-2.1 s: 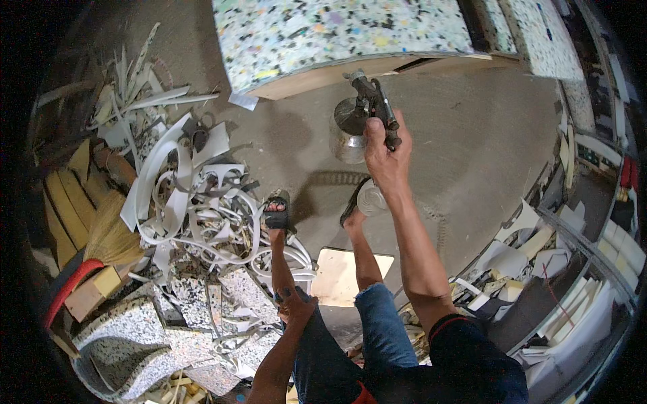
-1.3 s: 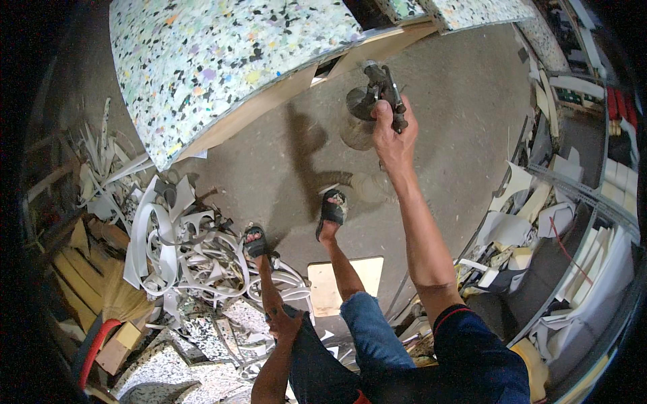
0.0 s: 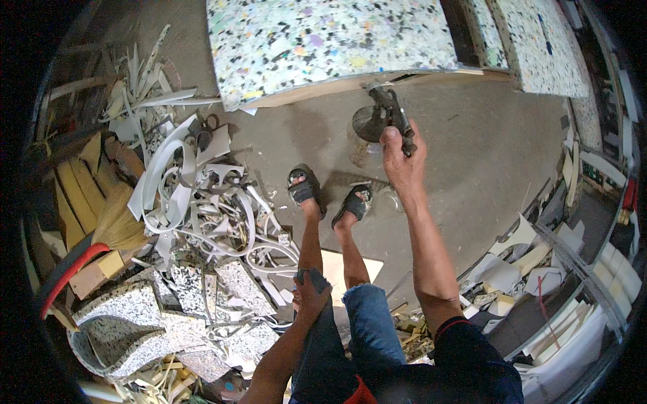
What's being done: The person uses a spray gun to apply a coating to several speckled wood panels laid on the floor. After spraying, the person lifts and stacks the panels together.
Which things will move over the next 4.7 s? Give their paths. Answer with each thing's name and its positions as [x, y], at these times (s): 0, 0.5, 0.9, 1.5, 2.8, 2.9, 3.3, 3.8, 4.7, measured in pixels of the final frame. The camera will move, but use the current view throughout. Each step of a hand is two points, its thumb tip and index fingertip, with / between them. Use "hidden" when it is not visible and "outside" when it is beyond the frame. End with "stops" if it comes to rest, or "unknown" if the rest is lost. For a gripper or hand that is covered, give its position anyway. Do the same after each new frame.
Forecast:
metal spray gun with canister: [378, 123] [289, 134] [276, 115] [343, 128] [448, 30] [442, 13] outside outside outside
left hand: [332, 291]/[304, 273] [326, 285]/[301, 269] [321, 280]/[298, 263] [310, 265]/[292, 244] [344, 218]/[314, 179] [340, 213]/[311, 173] [329, 197]/[306, 158] [330, 188]/[310, 148] [331, 186]/[309, 148]
right hand: [386, 125]/[387, 128] [292, 144]/[302, 132] [273, 118]/[290, 117] [350, 137]/[357, 129] [472, 26]/[452, 42] [469, 9]/[448, 27] outside outside unknown

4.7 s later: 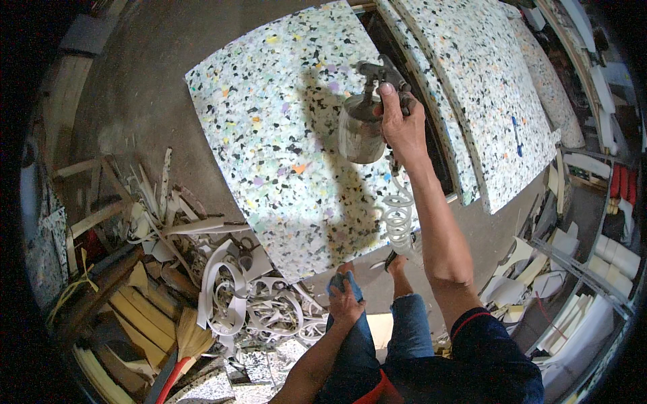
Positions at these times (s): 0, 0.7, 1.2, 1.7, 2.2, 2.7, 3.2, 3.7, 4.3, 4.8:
metal spray gun with canister: [371, 111] [404, 160] [429, 200] [432, 246] [436, 268] [418, 279] [394, 284] [386, 269] [368, 224] [334, 195]
left hand: [365, 303]/[344, 280] [361, 305]/[344, 281] [362, 308]/[344, 286] [366, 319]/[350, 297] [369, 325]/[352, 307] [368, 330]/[347, 313] [354, 331]/[328, 320] [347, 329]/[322, 316] [338, 327]/[313, 310] [334, 326]/[310, 309]
right hand: [383, 84]/[377, 102] [418, 149]/[416, 149] [437, 205]/[436, 199] [441, 252]/[440, 241] [444, 274]/[441, 266] [429, 282]/[428, 277] [405, 288]/[404, 281] [396, 273]/[396, 266] [374, 217]/[377, 219] [336, 179]/[342, 181]

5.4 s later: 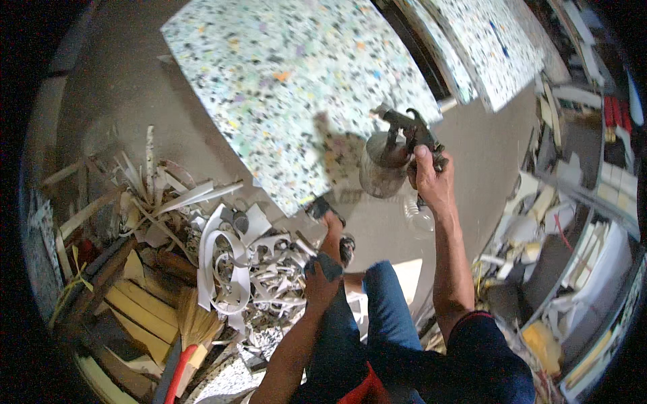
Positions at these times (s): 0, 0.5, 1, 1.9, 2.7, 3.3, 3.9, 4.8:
metal spray gun with canister: [393, 151] [415, 200] [442, 187] [288, 273] [211, 211] [160, 142] [131, 83] [155, 129]
left hand: [341, 277]/[314, 261] [339, 285]/[313, 266] [326, 291]/[299, 270] [210, 248]/[216, 220] [115, 179]/[126, 145] [105, 149]/[115, 116] [101, 135]/[113, 107] [101, 137]/[113, 108]
right hand: [414, 146]/[407, 161] [424, 205]/[423, 196] [442, 184]/[445, 181] [284, 286]/[297, 276] [206, 216]/[217, 216] [152, 147]/[164, 151] [121, 88]/[136, 90] [150, 131]/[159, 138]

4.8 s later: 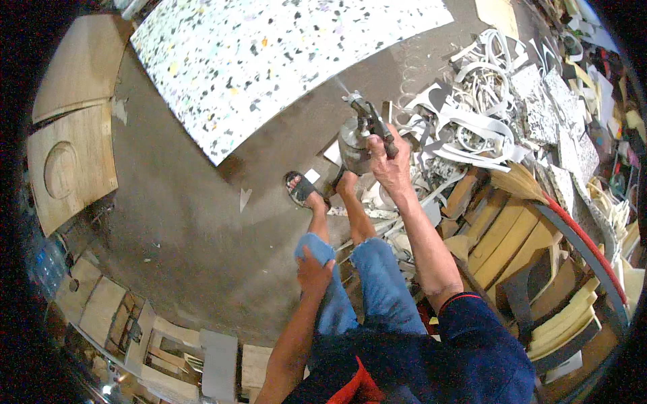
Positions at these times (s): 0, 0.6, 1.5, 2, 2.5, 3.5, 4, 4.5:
metal spray gun with canister: [362, 133] [394, 96] [418, 62] [415, 48] [360, 70] [333, 131] [357, 115] [401, 117]
left hand: [331, 263]/[300, 247] [339, 257]/[305, 240] [343, 251]/[308, 237] [342, 250]/[308, 238] [345, 250]/[310, 239] [330, 260]/[299, 247] [330, 258]/[298, 243] [330, 244]/[297, 233]
right hand: [366, 137]/[371, 132] [399, 106]/[402, 104] [426, 50]/[422, 64] [428, 39]/[425, 54] [374, 59]/[375, 71] [343, 124]/[349, 130] [366, 116]/[369, 115] [410, 119]/[407, 116]

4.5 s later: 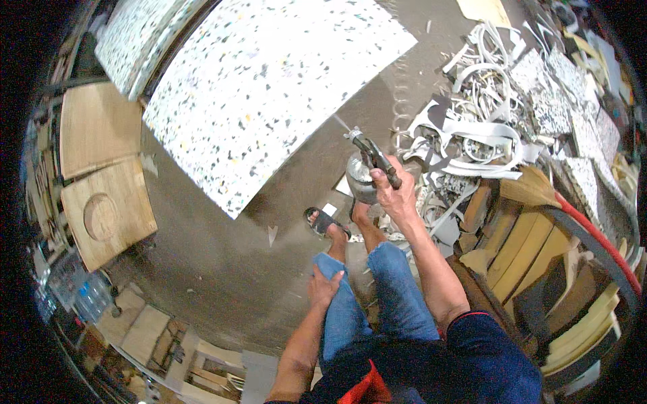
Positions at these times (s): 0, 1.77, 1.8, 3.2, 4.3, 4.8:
metal spray gun with canister: [367, 167] [263, 297] [258, 295] [174, 207] [136, 170] [162, 206]
left hand: [341, 274]/[313, 265] [264, 247]/[263, 227] [252, 249]/[251, 229] [158, 253]/[153, 231] [155, 248]/[151, 226] [155, 247]/[152, 226]
right hand: [371, 170]/[376, 162] [262, 318]/[272, 306] [256, 314]/[266, 302] [169, 214]/[179, 216] [133, 171]/[145, 168] [153, 209]/[169, 210]

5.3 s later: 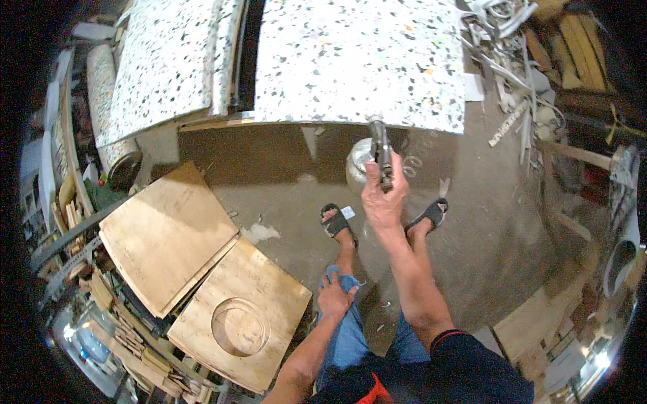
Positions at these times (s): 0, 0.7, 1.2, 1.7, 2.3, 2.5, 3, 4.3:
metal spray gun with canister: [371, 159] [428, 181] [466, 182] [514, 145] [512, 108] [508, 88] [514, 52] outside
left hand: [356, 290]/[333, 272] [359, 289]/[336, 270] [372, 286]/[348, 268] [415, 269]/[386, 261] [497, 256]/[480, 232] [504, 236]/[486, 213] [519, 200]/[498, 182] [517, 54]/[500, 60]
right hand: [367, 163]/[377, 151] [433, 187]/[434, 180] [470, 188]/[466, 181] [521, 156]/[511, 138] [519, 111]/[508, 98] [515, 89]/[503, 83] [519, 51]/[509, 46] outside

